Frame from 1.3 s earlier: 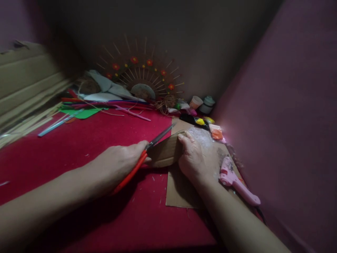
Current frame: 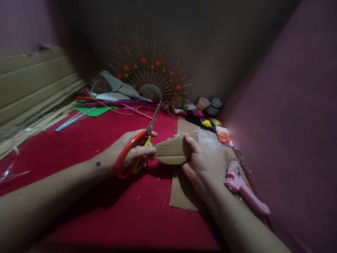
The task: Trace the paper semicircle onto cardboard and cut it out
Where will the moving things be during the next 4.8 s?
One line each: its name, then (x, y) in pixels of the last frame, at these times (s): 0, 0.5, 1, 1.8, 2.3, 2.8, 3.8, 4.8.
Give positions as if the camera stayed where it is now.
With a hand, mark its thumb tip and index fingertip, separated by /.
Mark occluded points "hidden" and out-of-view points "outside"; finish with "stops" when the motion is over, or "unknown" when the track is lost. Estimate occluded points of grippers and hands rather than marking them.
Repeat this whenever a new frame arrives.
scissors with red and yellow handles: (146, 135) (147, 135) (145, 134) (142, 131) (140, 128) (139, 128) hidden (143, 141)
brown cardboard semicircle: (174, 150) (175, 150) (180, 139) (180, 139) (178, 137) (179, 137) (152, 177) (183, 136)
right hand: (184, 134)/(184, 136) (185, 134)/(184, 136) (171, 143)/(174, 133) (169, 148)/(168, 137) (167, 147)/(160, 161) (168, 145)/(161, 159) (163, 154)/(164, 150) (195, 129)/(197, 124)

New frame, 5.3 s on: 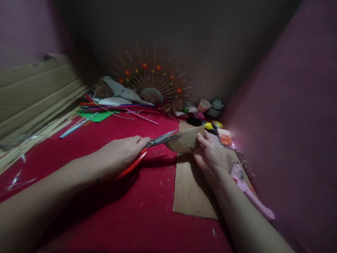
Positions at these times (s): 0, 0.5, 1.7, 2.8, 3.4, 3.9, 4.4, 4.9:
brown cardboard semicircle: (184, 141) (184, 142) (180, 145) (178, 147) (175, 148) (175, 149) (173, 150) (170, 153)
left hand: (142, 150)/(148, 147) (139, 152)/(146, 150) (135, 156)/(141, 152) (142, 155)/(146, 152) (141, 154)/(144, 152) (136, 160)/(140, 156) (143, 158)/(146, 153) (137, 163)/(144, 154)
right hand: (196, 133)/(199, 129) (195, 134)/(198, 130) (191, 137)/(195, 132) (189, 138)/(193, 134) (187, 139)/(190, 134) (187, 139)/(190, 135) (185, 141)/(187, 137) (182, 143)/(185, 137)

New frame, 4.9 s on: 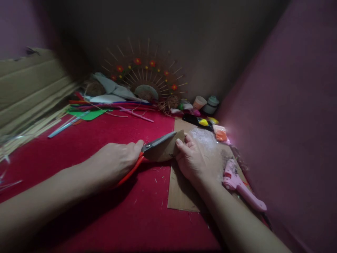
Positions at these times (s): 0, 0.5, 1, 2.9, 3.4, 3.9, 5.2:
scissors with red and yellow handles: (143, 150) (140, 146) (146, 152) (147, 152) (146, 144) hidden (129, 129)
brown cardboard semicircle: (164, 150) (165, 148) (163, 152) (161, 156) (160, 155) (165, 146) (170, 144)
left hand: (130, 161)/(138, 152) (133, 158)/(143, 138) (137, 161)/(144, 148) (133, 168)/(139, 158) (138, 157)/(143, 146) unknown
right hand: (176, 140)/(179, 134) (177, 138)/(179, 134) (174, 139)/(175, 135) (169, 143)/(168, 137) (171, 141)/(171, 137) (182, 135)/(182, 131) (174, 148)/(174, 140)

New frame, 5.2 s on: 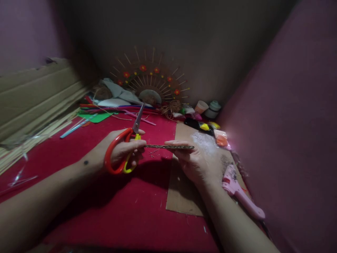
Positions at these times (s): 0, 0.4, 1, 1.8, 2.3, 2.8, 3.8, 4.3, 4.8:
scissors with red and yellow handles: (133, 132) (142, 144) (151, 157) (153, 157) (152, 157) (153, 155) (154, 156) (147, 144) (147, 144)
brown cardboard semicircle: (170, 148) (171, 157) (173, 152) (173, 155) (171, 156) (169, 157) (169, 159) (172, 151) (158, 154)
left hand: (147, 140)/(143, 133) (143, 147)/(147, 141) (143, 162)/(151, 150) (141, 167)/(150, 154) (144, 171)/(150, 160) (141, 166)/(149, 158) (143, 170)/(149, 159) (157, 153)/(152, 151) unknown
right hand: (174, 152)/(174, 144) (183, 143)/(183, 141) (187, 137)/(185, 144) (186, 137)/(185, 142) (184, 139)/(182, 141) (182, 140)/(179, 142) (182, 140)/(180, 143) (186, 138)/(184, 138) (177, 158)/(168, 148)

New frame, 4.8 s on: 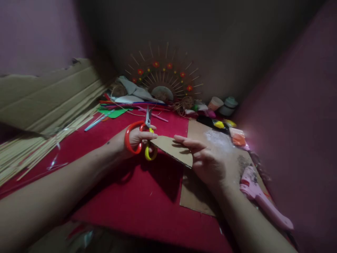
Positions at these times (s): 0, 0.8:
brown cardboard semicircle: (174, 149) (180, 154)
right hand: (193, 154)/(184, 144) (186, 151)/(187, 139)

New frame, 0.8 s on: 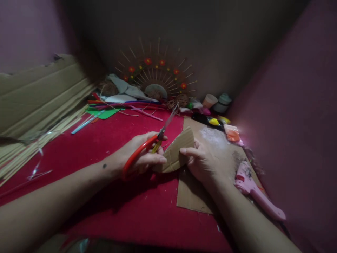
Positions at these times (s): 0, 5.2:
brown cardboard semicircle: (175, 154) (182, 152)
left hand: (168, 160)/(164, 146) (162, 150)/(156, 151)
right hand: (181, 151)/(182, 138) (202, 134)/(202, 142)

